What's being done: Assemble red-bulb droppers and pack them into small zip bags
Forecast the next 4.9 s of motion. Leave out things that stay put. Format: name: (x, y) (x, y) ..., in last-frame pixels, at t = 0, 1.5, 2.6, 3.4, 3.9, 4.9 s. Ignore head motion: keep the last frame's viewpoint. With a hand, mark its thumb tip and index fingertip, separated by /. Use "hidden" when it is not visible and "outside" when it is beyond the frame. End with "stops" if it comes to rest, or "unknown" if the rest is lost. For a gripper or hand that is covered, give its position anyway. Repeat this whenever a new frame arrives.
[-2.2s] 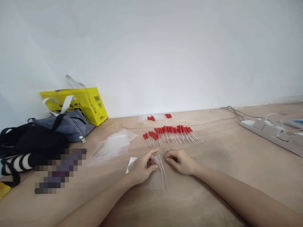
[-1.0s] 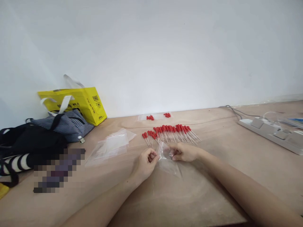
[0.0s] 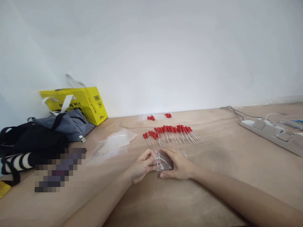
small clear zip bag: (169, 161) (167, 162) (166, 162) (162, 161) (159, 162) (159, 162)
red-bulb dropper: (147, 141) (143, 159) (155, 162) (161, 165) stops
red-bulb dropper: (149, 140) (149, 140) (149, 140) (149, 140) (149, 140) (134, 159)
left hand: (159, 155)/(154, 160) (136, 158)/(136, 162) (148, 162)/(149, 163) (151, 167)/(148, 160) (142, 139)/(146, 137) (127, 157)/(128, 161)
right hand: (162, 178)/(159, 150) (163, 177)/(159, 154) (162, 176)/(158, 155) (167, 173)/(162, 155) (163, 176)/(158, 156) (164, 176)/(159, 158)

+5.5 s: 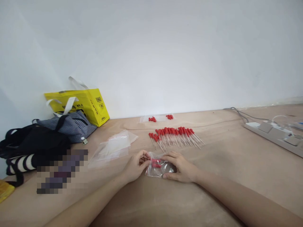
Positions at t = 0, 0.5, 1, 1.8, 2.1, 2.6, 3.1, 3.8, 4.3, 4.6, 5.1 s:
red-bulb dropper: (152, 141) (152, 141) (151, 142) (132, 154) (137, 164) (157, 167) (164, 165) stops
red-bulb dropper: (155, 141) (155, 141) (155, 141) (155, 141) (155, 141) (155, 141) (155, 141) (151, 143) (132, 150) (132, 161) (151, 155)
left hand: (150, 161)/(150, 160) (145, 139)/(151, 136) (148, 137)/(152, 136) (121, 155)/(127, 154) (119, 164)/(130, 162) (149, 168)/(150, 166) (148, 156)/(149, 154) (145, 140)/(147, 140) (123, 150)/(124, 152) (119, 163)/(122, 164) (141, 157)/(142, 156)

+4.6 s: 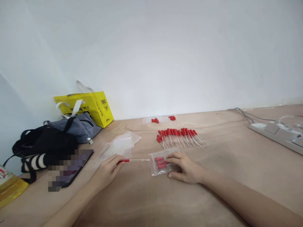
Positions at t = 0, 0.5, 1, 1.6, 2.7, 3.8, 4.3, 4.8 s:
red-bulb dropper: (136, 161) (154, 156) (163, 155) (162, 156) (167, 156) hidden hidden hidden
left hand: (123, 163)/(126, 163) (145, 157)/(145, 157) (154, 156)/(159, 153) (153, 158)/(160, 156) (158, 155)/(163, 156) (164, 136)/(161, 135) (161, 134)/(155, 131) (160, 130)/(157, 128)
right hand: (171, 178)/(163, 163) (170, 179)/(163, 162) (170, 181)/(162, 163) (171, 194)/(159, 172) (168, 176)/(165, 177) (171, 171)/(167, 164) stops

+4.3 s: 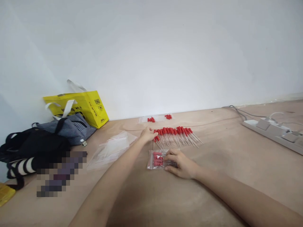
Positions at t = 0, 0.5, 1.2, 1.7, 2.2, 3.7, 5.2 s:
small clear zip bag: (162, 160) (162, 160) (162, 160) (162, 161) (163, 162) (146, 159) (144, 151)
small bunch of red-bulb droppers: (155, 140) (154, 141) (137, 156) (138, 158) (157, 165) hidden hidden
left hand: (157, 134)/(151, 131) (156, 130)/(153, 128) (135, 153)/(130, 150) (138, 156)/(133, 154) (148, 166)/(155, 164) (138, 168)/(142, 167) (144, 160)/(142, 161)
right hand: (166, 171)/(163, 164) (167, 170)/(162, 164) (167, 170)/(162, 163) (166, 170)/(162, 162) (165, 176)/(158, 157) (164, 174)/(160, 161) (156, 155)/(157, 160)

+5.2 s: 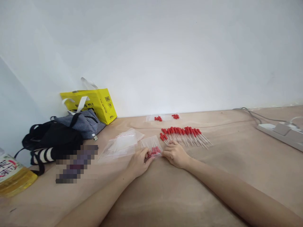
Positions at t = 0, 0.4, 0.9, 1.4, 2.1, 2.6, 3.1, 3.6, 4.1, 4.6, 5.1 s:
left hand: (152, 156)/(150, 157) (151, 154)/(149, 156) (149, 157)/(148, 155) (147, 156)/(150, 156) (146, 154)/(151, 155) (151, 154)/(154, 155) (152, 156)/(155, 156) (147, 153)/(149, 153) (145, 152)/(148, 152) (142, 153)/(146, 152) (147, 154)/(152, 153)
right hand: (163, 153)/(164, 157) (163, 152)/(164, 156) (165, 148)/(166, 152) (166, 148)/(165, 151) (163, 150)/(162, 152) (161, 151)/(160, 153) (162, 154)/(160, 157) (163, 152)/(161, 156) (162, 152)/(162, 156) (163, 150)/(162, 152) (161, 151)/(157, 153)

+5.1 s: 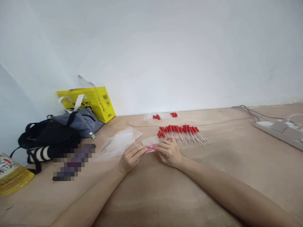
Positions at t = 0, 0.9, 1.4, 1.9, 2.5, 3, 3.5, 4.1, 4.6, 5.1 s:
small clear zip bag: (150, 144) (149, 143) (149, 143) (147, 139) (147, 132) stops
small clear zip bag: hidden hidden hidden (121, 140) (124, 138) (128, 132) (166, 162) (178, 160) (170, 153) (171, 161)
left hand: (144, 152)/(149, 151) (146, 152)/(151, 151) (145, 151)/(149, 151) (140, 146)/(145, 146) (132, 143)/(126, 139) (129, 138)/(133, 138) (153, 162)/(162, 158) (164, 159)/(175, 163) (169, 147)/(166, 142) (162, 161)/(159, 164)
right hand: (158, 149)/(155, 151) (154, 149)/(151, 150) (156, 149)/(152, 150) (163, 148)/(162, 151) (175, 160)/(173, 162) (173, 157)/(172, 159) (181, 157)/(170, 151) (174, 144)/(175, 144) (177, 139)/(173, 138) (179, 152)/(177, 145)

